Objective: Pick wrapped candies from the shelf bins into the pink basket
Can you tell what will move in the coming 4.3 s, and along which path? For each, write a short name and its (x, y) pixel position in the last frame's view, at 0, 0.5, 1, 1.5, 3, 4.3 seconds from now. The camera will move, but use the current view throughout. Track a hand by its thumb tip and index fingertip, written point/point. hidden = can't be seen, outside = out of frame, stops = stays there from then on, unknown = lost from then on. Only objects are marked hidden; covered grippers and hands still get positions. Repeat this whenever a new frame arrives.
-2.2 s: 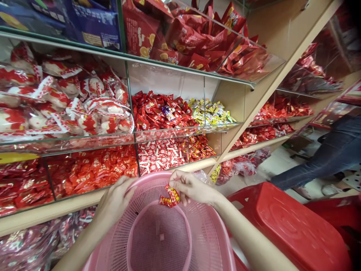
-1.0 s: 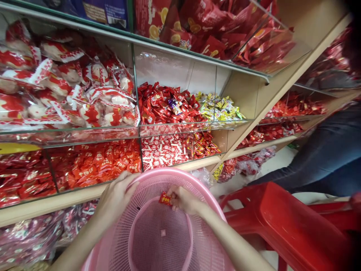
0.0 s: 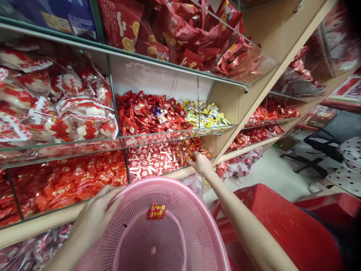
red and gold wrapped candy: hidden hidden (193, 157) (177, 181) (161, 209) (161, 209)
right hand: (189, 161)/(190, 159) (192, 159)/(189, 155) (198, 157)/(200, 154) (183, 178)/(181, 173) (165, 198)/(167, 194) (195, 152)/(193, 149)

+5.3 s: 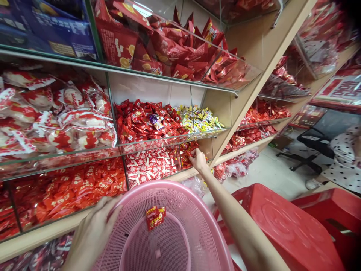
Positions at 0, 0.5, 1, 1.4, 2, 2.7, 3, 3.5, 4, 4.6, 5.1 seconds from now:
pink plastic basket: (158, 241) (157, 253) (154, 250) (154, 252) (153, 255) (157, 243) (158, 240) (157, 241) (154, 247) (155, 252) (154, 251)
red and gold wrapped candy: (191, 154) (173, 177) (164, 187) (160, 198) (153, 207) (155, 210) (156, 209) (155, 210) (154, 211) hidden hidden
red and gold wrapped candy: hidden hidden hidden hidden hidden hidden hidden hidden (165, 179) (153, 204) (151, 216)
left hand: (120, 203)/(122, 197) (131, 197)/(129, 191) (146, 189)/(151, 184) stops
right hand: (192, 156)/(191, 152) (169, 182)/(174, 174) (161, 193)/(161, 181) (159, 203)/(160, 197) (155, 214)/(153, 206) (168, 181)/(167, 179) (184, 157)/(184, 160) (188, 155)/(189, 155) (166, 183)/(162, 174) (156, 209)/(152, 202) (157, 223)/(153, 216)

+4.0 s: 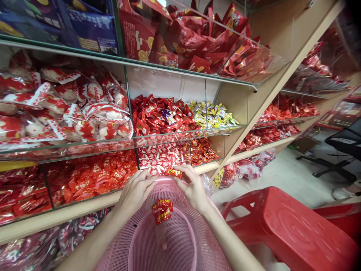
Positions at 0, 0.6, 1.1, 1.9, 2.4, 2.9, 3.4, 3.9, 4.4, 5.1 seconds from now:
red and gold wrapped candy: (175, 173) (162, 196) (160, 208) (164, 202) (165, 202) (164, 203) hidden hidden hidden hidden
red and gold wrapped candy: hidden hidden hidden hidden (198, 156) (168, 181) (161, 202) (160, 202) (157, 206) hidden
red and gold wrapped candy: hidden hidden hidden hidden hidden hidden hidden (153, 229) (149, 235) (153, 243)
left hand: (155, 183)/(159, 178) (156, 184)/(160, 178) (155, 183)/(159, 177) (155, 182)/(159, 176) (155, 182)/(158, 176) (155, 182)/(159, 177) (155, 182)/(160, 177) (155, 183)/(159, 178) (149, 187)/(149, 185) (125, 205)/(129, 192)
right hand: (176, 177)/(173, 168) (165, 201)/(162, 194) (166, 215)/(162, 207) (205, 156)/(209, 158) (200, 153)/(203, 158) (174, 178)/(176, 181) (165, 200)/(167, 202) (172, 168)/(178, 180) (174, 154)/(172, 156) (176, 175)/(176, 175)

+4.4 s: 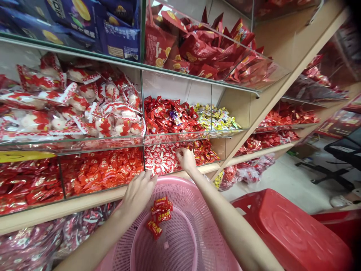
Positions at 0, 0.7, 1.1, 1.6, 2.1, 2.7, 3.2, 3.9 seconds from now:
pink plastic basket: (165, 236) (172, 229) (173, 229) (173, 232) (174, 233) (174, 234) (173, 230) (174, 229)
small red and white wrapped candy: hidden (177, 173) (176, 181) (179, 197) (174, 205) (170, 199) stops
red and gold wrapped candy: (154, 228) (158, 235) (158, 236) (157, 235) (158, 236) (158, 239) (156, 219) (158, 216)
left hand: (154, 183)/(154, 182) (131, 199)/(135, 187) (162, 180)/(162, 173) (160, 180)/(163, 176) (160, 181)/(163, 176) (160, 181)/(164, 176) stops
right hand: (178, 153)/(176, 155) (182, 172)/(181, 172) (182, 191)/(175, 190) (180, 200)/(176, 196) (177, 209)/(182, 207) (161, 248)/(161, 234) (162, 213)/(160, 210) (190, 162)/(189, 165)

